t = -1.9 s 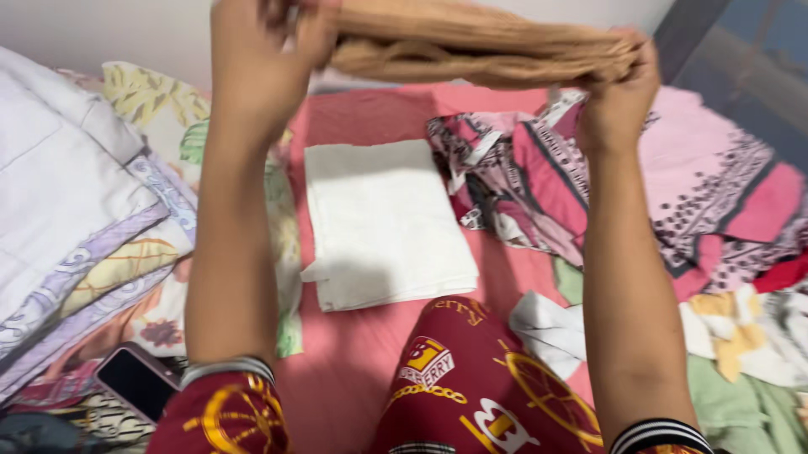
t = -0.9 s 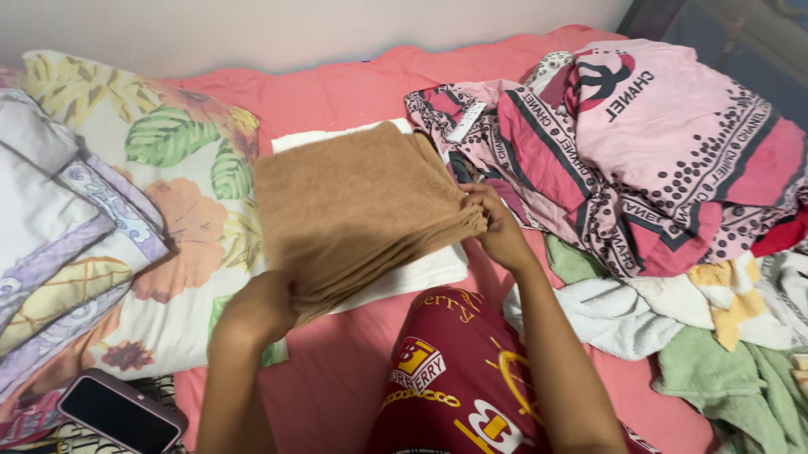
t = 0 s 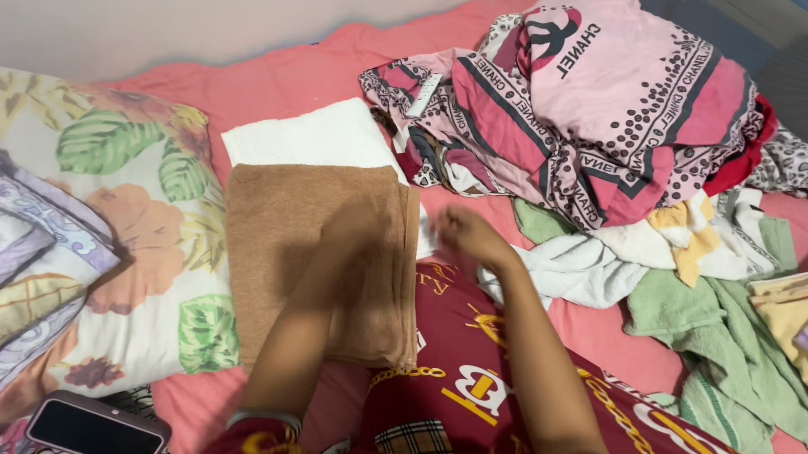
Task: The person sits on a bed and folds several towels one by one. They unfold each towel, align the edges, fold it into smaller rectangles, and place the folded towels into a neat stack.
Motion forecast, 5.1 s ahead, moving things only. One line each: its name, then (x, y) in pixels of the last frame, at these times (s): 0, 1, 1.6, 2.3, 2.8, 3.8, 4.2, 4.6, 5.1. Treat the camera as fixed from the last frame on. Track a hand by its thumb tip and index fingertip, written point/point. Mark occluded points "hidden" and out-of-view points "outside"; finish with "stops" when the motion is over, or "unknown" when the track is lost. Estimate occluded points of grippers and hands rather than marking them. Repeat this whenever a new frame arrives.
brown towel: (322, 259) (339, 279) (312, 190) (409, 97) (354, 196) (409, 140) (376, 114) (329, 192) (333, 185)
left hand: (387, 218)/(368, 213) (408, 216)/(413, 177) (306, 66)/(297, 42) (251, 4)/(259, 5) (291, 138)/(231, 140) (303, 71)/(302, 74) (257, 25)/(252, 18) (263, 183)/(216, 178) (287, 223)/(258, 213)
right hand: (436, 226)/(434, 228) (426, 177)/(405, 174) (423, 253)/(418, 228) (414, 212)/(418, 205) (310, 292)/(295, 259) (478, 139)/(489, 123) (424, 189)/(432, 185) (291, 288)/(283, 277) (427, 203)/(441, 207)

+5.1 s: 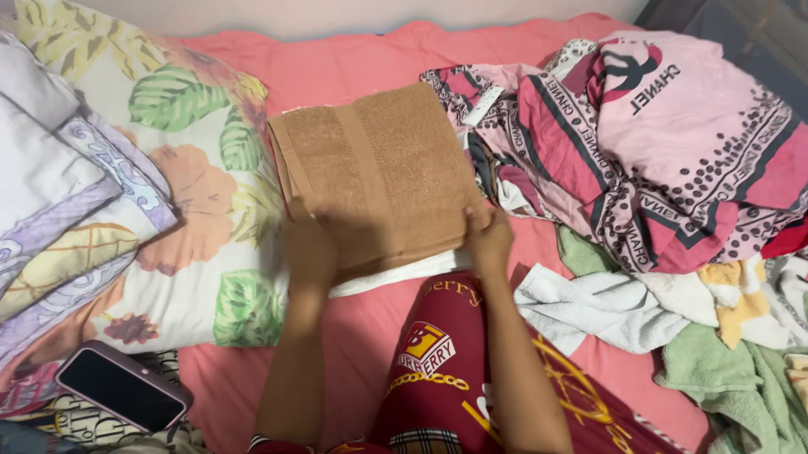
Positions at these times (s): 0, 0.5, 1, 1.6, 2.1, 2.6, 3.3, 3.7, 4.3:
brown towel: (372, 179) (369, 182) (369, 190) (365, 187) (378, 213) (407, 235) stops
white towel with leaf print: (593, 310) (593, 310) (593, 310) (593, 310) (593, 310) (593, 310) (667, 394) (680, 443) (748, 435)
left hand: (325, 212)/(296, 198) (378, 172)/(365, 140) (360, 127)/(336, 100) (415, 269)/(411, 222) (382, 289)/(409, 254) (575, 327)/(584, 295) outside outside outside
right hand: (468, 212)/(480, 218) (406, 179)/(411, 163) (411, 164)/(432, 139) (446, 214)/(469, 200) (461, 242)/(478, 231) (586, 299)/(589, 285) (761, 399)/(710, 363) (779, 411)/(751, 381) outside

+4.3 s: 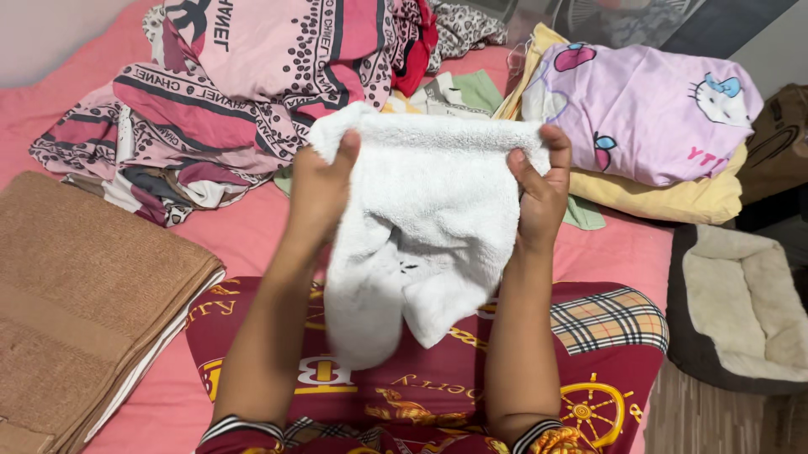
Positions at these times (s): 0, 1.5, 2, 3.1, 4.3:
white towel with leaf print: (423, 214) (413, 173) (414, 186) (418, 212) (409, 218)
left hand: (351, 134)/(357, 129) (362, 206)/(337, 209) (333, 254)/(318, 254) (378, 146)/(378, 138) (338, 145)/(333, 149)
right hand: (516, 151)/(544, 126) (495, 177)/(503, 190) (505, 234)/(509, 225) (493, 124)/(502, 122) (494, 127)/(497, 127)

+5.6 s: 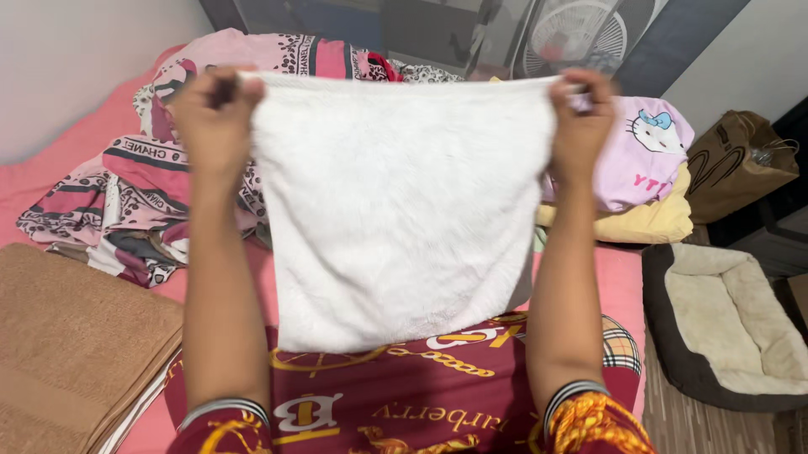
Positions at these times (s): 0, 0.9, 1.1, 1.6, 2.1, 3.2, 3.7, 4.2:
white towel with leaf print: (401, 208) (392, 234) (392, 234) (388, 234) (389, 238) (394, 244) (396, 244) (387, 236)
left hand: (259, 85)/(252, 75) (315, 246)/(310, 232) (319, 247)/(298, 233) (311, 231)/(298, 226) (320, 243)/(297, 230) (299, 252)/(299, 234) (417, 260)/(408, 225) (395, 240)/(387, 214)
right hand: (552, 88)/(564, 81) (472, 232)/(475, 233) (464, 243)/(476, 232) (476, 245)/(493, 216) (468, 265)/(486, 234) (503, 275)/(493, 268) (463, 231)/(490, 235) (434, 216)/(444, 196)

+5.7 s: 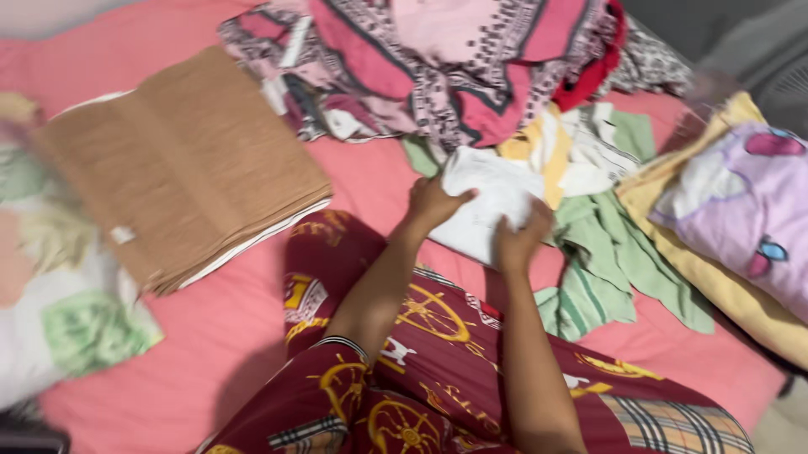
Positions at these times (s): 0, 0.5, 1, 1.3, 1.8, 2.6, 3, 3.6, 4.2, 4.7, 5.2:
white towel with leaf print: (486, 202) (493, 180) (241, 99) (198, 159) (186, 153) (189, 167) stops
plain light green towel: (619, 246) (619, 246) (619, 246) (619, 246) (619, 246) (619, 246) (619, 246) (677, 252) (754, 414) (542, 339) (658, 177)
white towel with grey patterned band: (596, 149) (596, 149) (596, 149) (596, 149) (596, 149) (596, 149) (596, 149) (596, 149) (542, 201) (502, 156) (502, 156)
left hand: (474, 197)/(450, 164) (416, 160)/(443, 171) (179, 152)/(75, 92) (144, 205)/(78, 162) (161, 168)/(79, 173) (117, 190)/(77, 186) (392, 181)/(393, 149) (548, 229)/(560, 216) outside/(724, 437) (589, 286)/(584, 257) unknown
right hand: (502, 214)/(533, 194) (533, 205)/(525, 190) (265, 95)/(279, 63) (221, 147)/(240, 133) (176, 168)/(189, 122) (179, 235)/(156, 189) (395, 224)/(392, 210) (553, 269)/(624, 253) (577, 257)/(626, 214) (594, 282)/(637, 233) outside

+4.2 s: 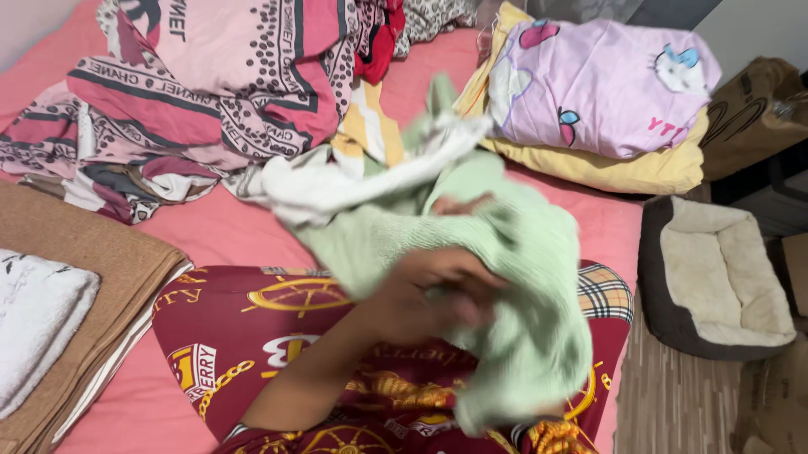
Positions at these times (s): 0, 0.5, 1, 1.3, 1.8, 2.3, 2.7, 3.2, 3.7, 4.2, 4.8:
plain light green towel: (486, 265) (399, 281) (389, 108) (382, 134) (360, 150) (382, 174) (381, 139) (327, 181) stops
light green towel with dark green stripes: hidden hidden hidden (339, 256) (450, 182) (434, 211) (460, 182) (428, 214) (400, 223) (405, 226) (262, 284)
white towel with grey patterned band: (353, 177) (285, 157) stops
left hand: (482, 319)/(501, 294) (415, 228)/(411, 205) unknown
right hand: (412, 208)/(429, 153) (433, 221)/(441, 164) (518, 74)/(549, 37) (432, 195)/(415, 169) (468, 205)/(475, 183) (463, 175)/(466, 167) (562, 142)/(548, 136) (459, 165)/(462, 165) (392, 187)/(397, 172) (393, 191)/(399, 174) (391, 248)/(385, 218)

